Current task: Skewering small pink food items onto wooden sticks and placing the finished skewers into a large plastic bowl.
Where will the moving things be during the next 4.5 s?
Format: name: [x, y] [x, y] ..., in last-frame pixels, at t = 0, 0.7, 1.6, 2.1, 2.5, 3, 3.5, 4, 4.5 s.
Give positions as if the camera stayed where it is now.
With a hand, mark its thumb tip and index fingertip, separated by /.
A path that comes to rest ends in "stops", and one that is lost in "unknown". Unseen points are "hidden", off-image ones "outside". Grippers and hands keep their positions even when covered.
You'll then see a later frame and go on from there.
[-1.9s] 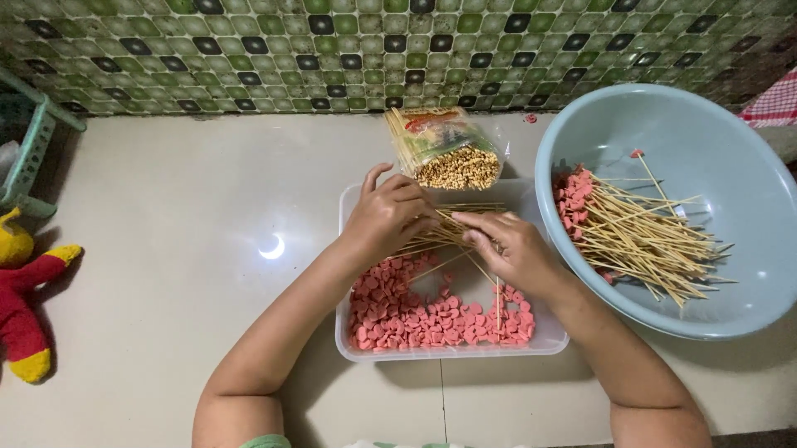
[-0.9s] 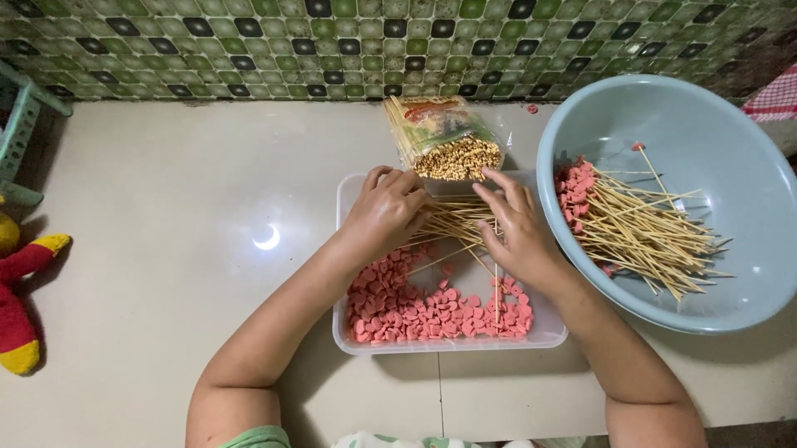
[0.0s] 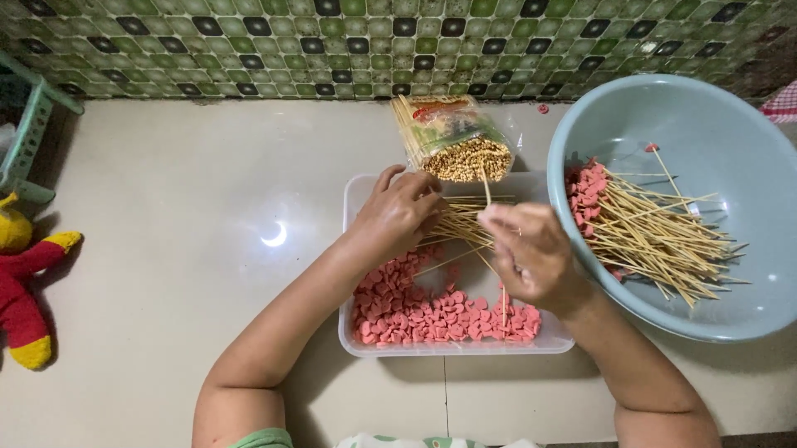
wooden skewer: [487, 193] [477, 228] [521, 249] [490, 206] [483, 206] [482, 207] [481, 212] [471, 207] [466, 201]
left hand: [432, 218]/[438, 207] [466, 261]/[467, 261] [453, 324]/[464, 303] [423, 315]/[430, 301] [428, 298]/[426, 300] [435, 293]/[427, 303] [425, 297]/[436, 298] [436, 254]/[448, 253] [433, 183]/[427, 159]
right hand: [493, 239]/[482, 222] [500, 230]/[487, 201] [522, 230]/[517, 258] [480, 236]/[478, 232] [477, 237]/[475, 232] [477, 236]/[473, 231] [488, 226]/[474, 220] [488, 228]/[473, 204] [490, 223]/[472, 204]

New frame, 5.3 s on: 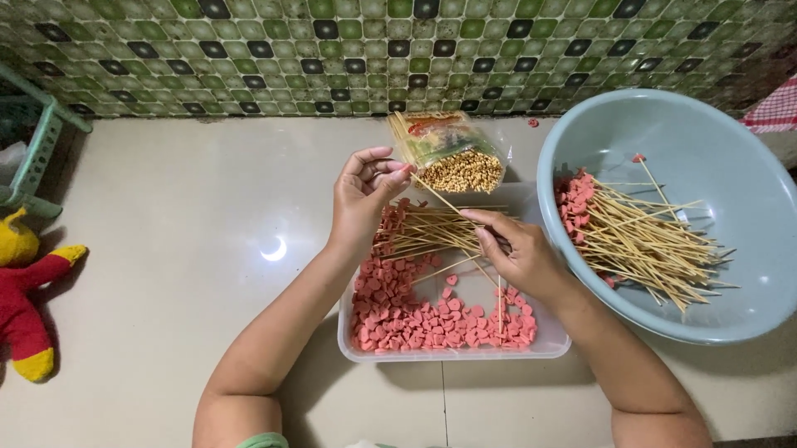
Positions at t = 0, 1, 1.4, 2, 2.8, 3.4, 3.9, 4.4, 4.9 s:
left hand: [403, 170]/[388, 152] [417, 182]/[395, 134] [414, 180]/[398, 140] [415, 178]/[405, 154] [416, 179]/[411, 152] [421, 191]/[423, 159] [448, 230]/[441, 225] [429, 238]/[428, 213] [438, 236]/[440, 212]

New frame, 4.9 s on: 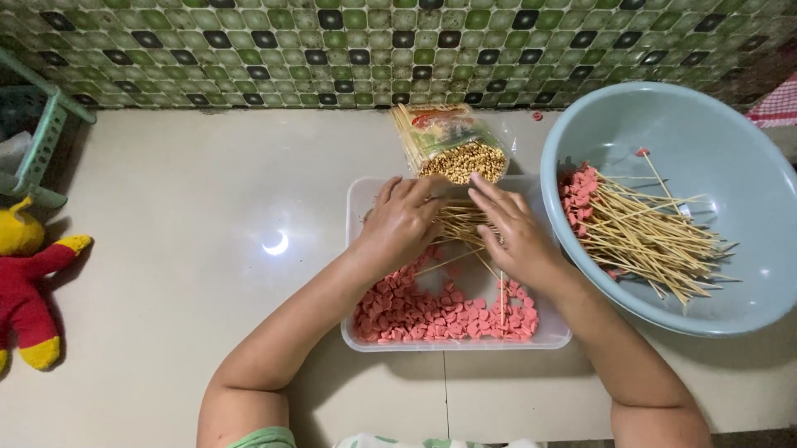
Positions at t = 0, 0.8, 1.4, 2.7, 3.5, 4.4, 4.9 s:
wooden skewer: hidden hidden [470, 190] [493, 213] [480, 254] [486, 240] [469, 265]
left hand: [440, 228]/[443, 204] [441, 236]/[449, 201] [439, 237]/[445, 208] [432, 244]/[463, 212] [468, 290]/[471, 285] [412, 320]/[419, 305] [418, 334]/[425, 309]
right hand: [482, 226]/[468, 192] [475, 235]/[461, 195] [486, 217]/[469, 209] [507, 253]/[492, 234] [483, 226]/[474, 234] [480, 235]/[473, 228] [470, 269]/[440, 250]

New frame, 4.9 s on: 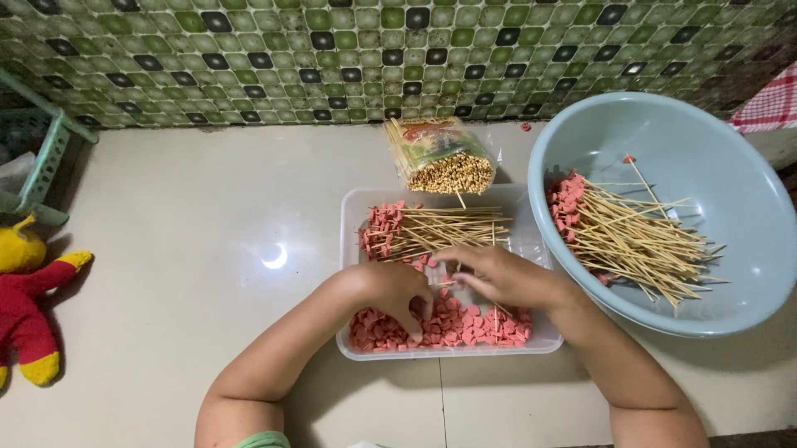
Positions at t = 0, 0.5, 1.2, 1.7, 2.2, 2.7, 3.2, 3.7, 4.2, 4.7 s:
wooden skewer: [463, 274] [456, 273] [452, 261] [445, 275] [453, 284] [455, 291] [455, 255] [453, 261] [455, 270] [448, 282]
left hand: [415, 343]/[421, 318] [411, 331]/[421, 315] [415, 315]/[420, 314] [404, 322]/[417, 308] [410, 333]/[413, 321] [413, 299]/[407, 280] [400, 288]/[407, 262] [398, 282]/[402, 277] [396, 281]/[402, 274] [396, 311]/[399, 289]
right hand: [464, 277]/[434, 259] [463, 283]/[436, 264] [461, 270]/[434, 249] [487, 305]/[444, 278] [485, 309]/[459, 279] [482, 310]/[462, 291] [486, 263]/[468, 261] [476, 268]/[465, 263] [488, 283]/[467, 267] [466, 296]/[466, 288]

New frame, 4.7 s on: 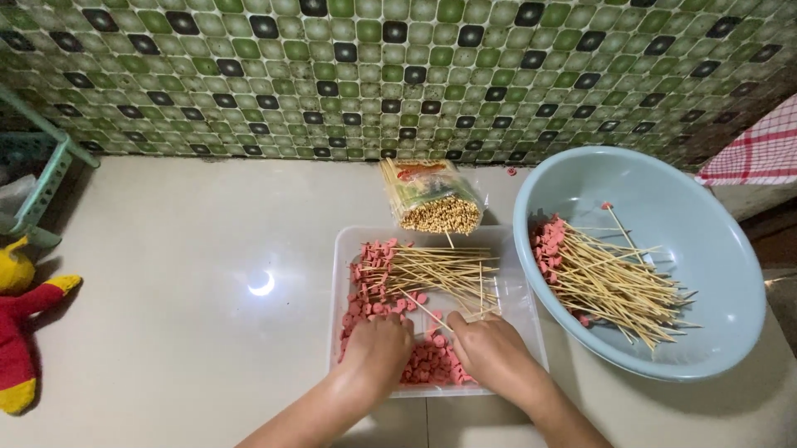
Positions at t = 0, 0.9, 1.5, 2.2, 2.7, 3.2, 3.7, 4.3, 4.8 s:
wooden skewer: [441, 322] [441, 334] [443, 336] [441, 324] [444, 311] [456, 308] [447, 318] [447, 328] [444, 330]
left hand: [389, 350]/[393, 328] [397, 340]/[403, 326] [398, 336]/[403, 325] [387, 306]/[392, 301] [374, 269]/[383, 267] [384, 310]/[388, 305] [392, 339]/[395, 320] [398, 339]/[400, 319] [401, 338]/[401, 317]
right hand: [458, 337]/[459, 329] [455, 342]/[448, 326] [455, 343]/[451, 329] [457, 341]/[457, 330] [461, 328]/[462, 327] [470, 323]/[469, 324] [468, 330]/[466, 328] [466, 340]/[462, 335] [471, 343]/[465, 338]

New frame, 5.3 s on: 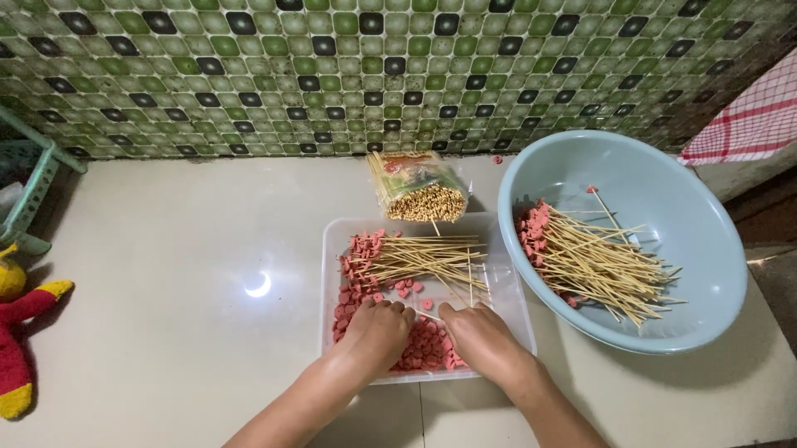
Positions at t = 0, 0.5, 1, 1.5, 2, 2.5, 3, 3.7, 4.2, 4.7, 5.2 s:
wooden skewer: [432, 317] [432, 317] [432, 318] [432, 317] [433, 318] [432, 318] [428, 300] [427, 304] [427, 306] stops
left hand: [397, 331]/[401, 318] [397, 328]/[400, 320] [395, 323]/[403, 319] [405, 331]/[409, 323] [409, 328]/[409, 319] [402, 327]/[408, 319] [382, 316]/[389, 313] [392, 319]/[393, 319] [386, 317]/[390, 315] [390, 311]/[390, 316] [387, 308]/[391, 301]
right hand: [458, 329]/[453, 326] [458, 329]/[452, 326] [450, 323]/[448, 327] [453, 323]/[450, 327] [449, 322]/[450, 326] [452, 324]/[450, 328] [464, 322]/[449, 314] [461, 326]/[448, 317] [459, 325]/[447, 316] [449, 325]/[443, 317] [437, 324]/[432, 308]

